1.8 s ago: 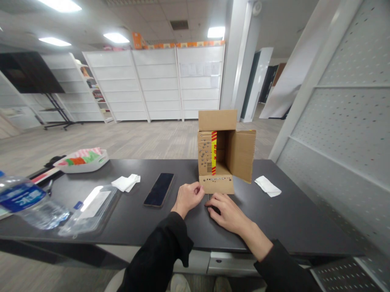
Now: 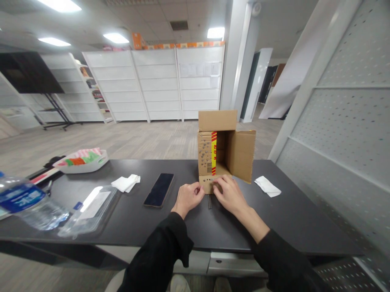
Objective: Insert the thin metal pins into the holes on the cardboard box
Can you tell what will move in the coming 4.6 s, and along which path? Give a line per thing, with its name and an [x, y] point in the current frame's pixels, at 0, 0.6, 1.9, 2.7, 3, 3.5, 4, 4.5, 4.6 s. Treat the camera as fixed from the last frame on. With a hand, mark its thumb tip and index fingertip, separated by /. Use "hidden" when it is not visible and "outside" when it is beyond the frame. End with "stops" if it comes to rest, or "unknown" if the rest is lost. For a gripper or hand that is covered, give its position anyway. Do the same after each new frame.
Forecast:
thin metal pin: hidden hidden [210, 182] [210, 183] [210, 184] [213, 198] [214, 202] stops
right hand: [215, 186]/[212, 184] [212, 181]/[211, 181] [211, 182]/[211, 183] [211, 183]/[209, 183] [212, 183]/[209, 184] [217, 201]/[214, 201] [219, 208]/[217, 210] stops

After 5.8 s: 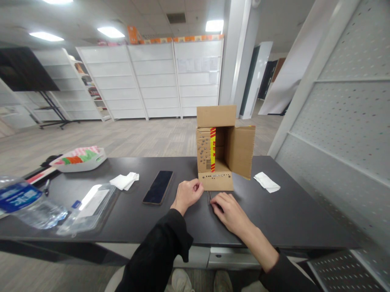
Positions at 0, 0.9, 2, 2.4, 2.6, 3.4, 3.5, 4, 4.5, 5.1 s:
right hand: [215, 204]/[211, 206] [210, 206]/[206, 203] [211, 205]/[206, 201] [214, 194]/[210, 192] [215, 182]/[211, 181] [214, 178]/[211, 176] stops

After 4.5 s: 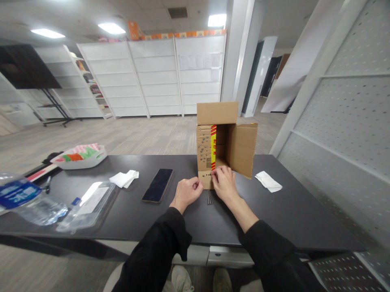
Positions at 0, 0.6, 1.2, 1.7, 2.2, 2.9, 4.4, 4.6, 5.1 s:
thin metal pin: [213, 174] [212, 172] [212, 172] [215, 179] [212, 197] stops
right hand: [214, 175]/[213, 175] [214, 174]/[212, 174] [213, 173]/[209, 172] [217, 180]/[215, 179] [215, 201]/[213, 203] [216, 202]/[213, 205] [218, 176]/[215, 175] stops

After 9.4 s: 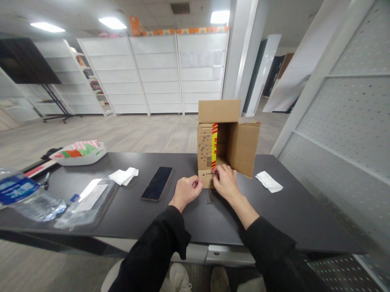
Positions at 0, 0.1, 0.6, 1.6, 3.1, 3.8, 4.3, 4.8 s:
thin metal pin: [214, 174] [215, 174] [214, 173] [214, 171] [216, 196] [214, 197] stops
right hand: [217, 176]/[214, 174] [217, 175]/[214, 174] [216, 175]/[214, 174] [216, 172]/[214, 170] [219, 198]/[215, 199] [217, 203]/[213, 205] stops

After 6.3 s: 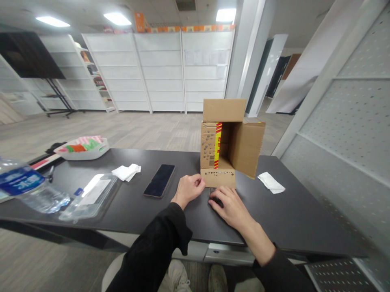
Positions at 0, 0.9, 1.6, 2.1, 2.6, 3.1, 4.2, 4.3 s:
left hand: [202, 179]/[199, 187] [202, 179]/[199, 187] [202, 179]/[199, 187] [202, 179]/[199, 187] [202, 178]/[198, 187] [199, 176]/[198, 178] [195, 168]/[192, 166] [195, 168]/[192, 167]
right hand: [211, 201]/[210, 200] [217, 202]/[212, 200] [219, 202]/[212, 200] [222, 190]/[217, 187] [220, 174]/[217, 170] stops

